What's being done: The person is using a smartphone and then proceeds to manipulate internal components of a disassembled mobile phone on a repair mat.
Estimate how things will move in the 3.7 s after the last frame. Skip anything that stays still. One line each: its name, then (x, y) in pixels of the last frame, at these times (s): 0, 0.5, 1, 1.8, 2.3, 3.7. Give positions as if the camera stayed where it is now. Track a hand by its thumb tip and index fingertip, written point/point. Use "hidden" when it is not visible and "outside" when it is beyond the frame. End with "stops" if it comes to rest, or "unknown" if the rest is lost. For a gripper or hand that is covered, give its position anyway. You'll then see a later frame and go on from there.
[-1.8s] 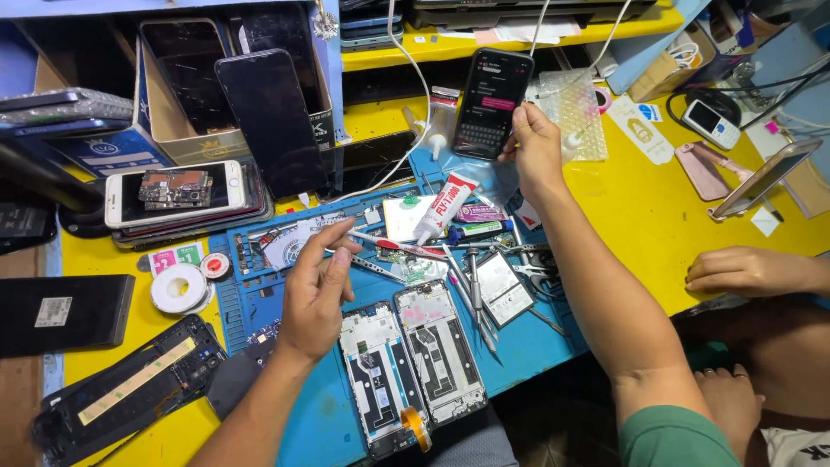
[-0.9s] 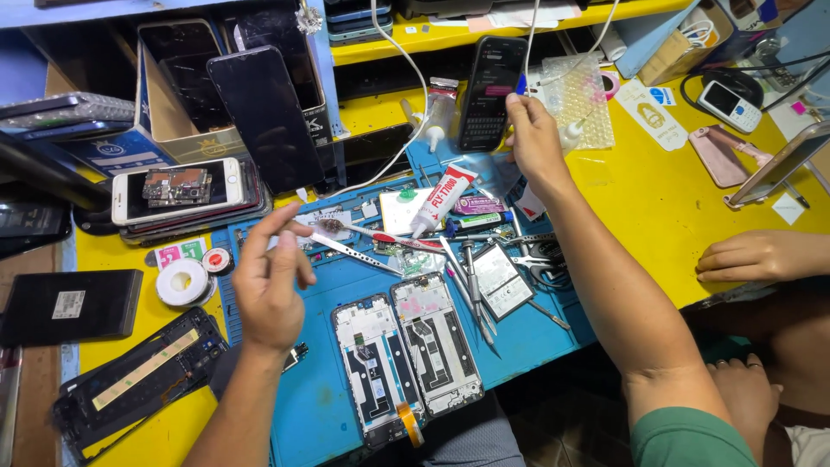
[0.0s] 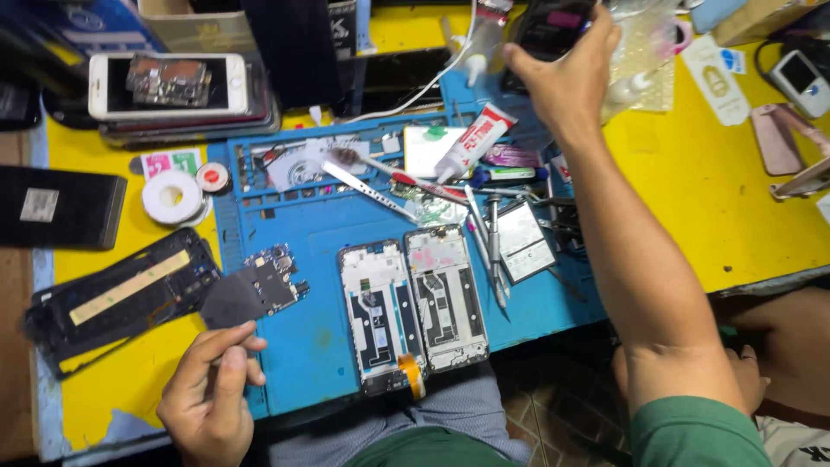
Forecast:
black smartphone with lit screen: (551, 32) (534, 17) hidden hidden hidden (519, 59)
left hand: (235, 350)/(248, 329) (241, 338)/(253, 318) (328, 373)/(328, 360) (350, 381)/(350, 385) (347, 384)/(353, 378) (347, 448)/outside
right hand: (508, 51)/(586, 10) (488, 53)/outside (537, 209)/(544, 205) (394, 372)/(398, 372) (393, 378)/(385, 369) (451, 413)/(487, 423)

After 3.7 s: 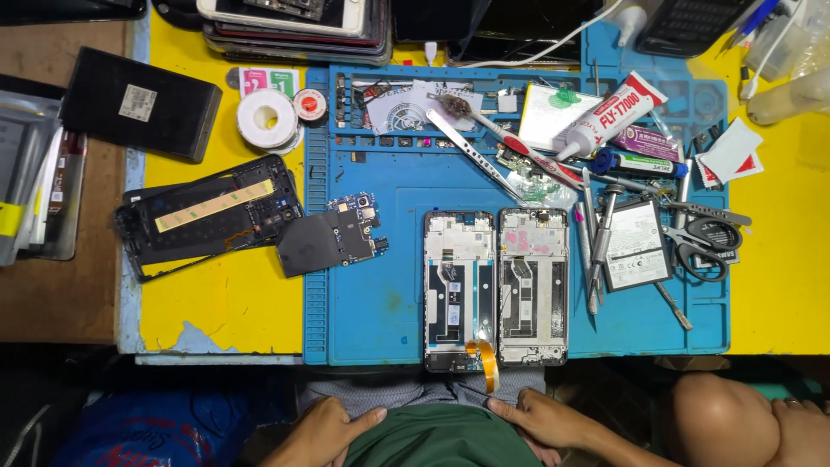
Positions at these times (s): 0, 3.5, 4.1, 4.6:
left hand: (385, 412)/(344, 464) outside (371, 398)/(364, 399) (371, 388)/(364, 381)
right hand: (491, 401)/(526, 421) (512, 422)/outside (511, 407)/(550, 465) (610, 444)/(593, 451)

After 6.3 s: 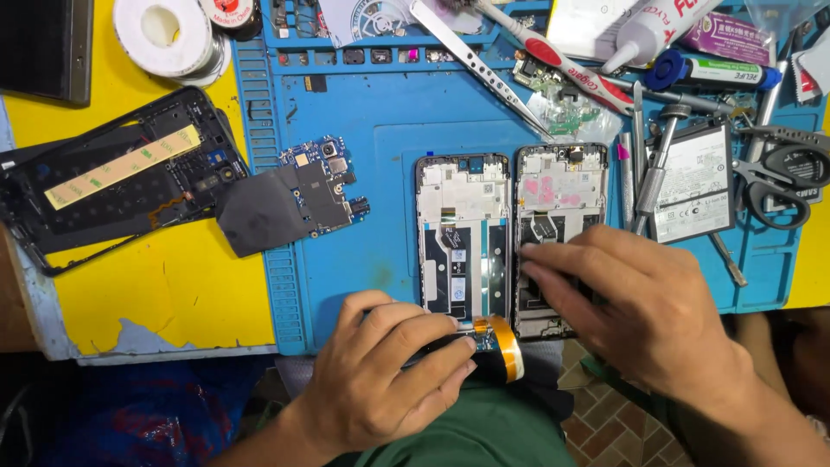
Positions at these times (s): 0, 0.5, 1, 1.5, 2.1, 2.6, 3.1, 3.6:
dark metal tweezers: (787, 135) (787, 135) (787, 135) (787, 135) (787, 135) (787, 135) (757, 105) outside
left hand: (472, 359)/(467, 344) (487, 355)/(489, 347) (479, 379)/(493, 361) (486, 375)/(496, 363) (475, 380)/(488, 357) (475, 374)/(490, 353) (485, 377)/(488, 364) (478, 378)/(489, 357)
right hand: (524, 282)/(526, 253) (558, 252)/(562, 231) (743, 217)/(749, 211) (664, 193)/(668, 181) (808, 174)/(818, 173) (798, 135)/(799, 131) (774, 103)/(782, 108) outside

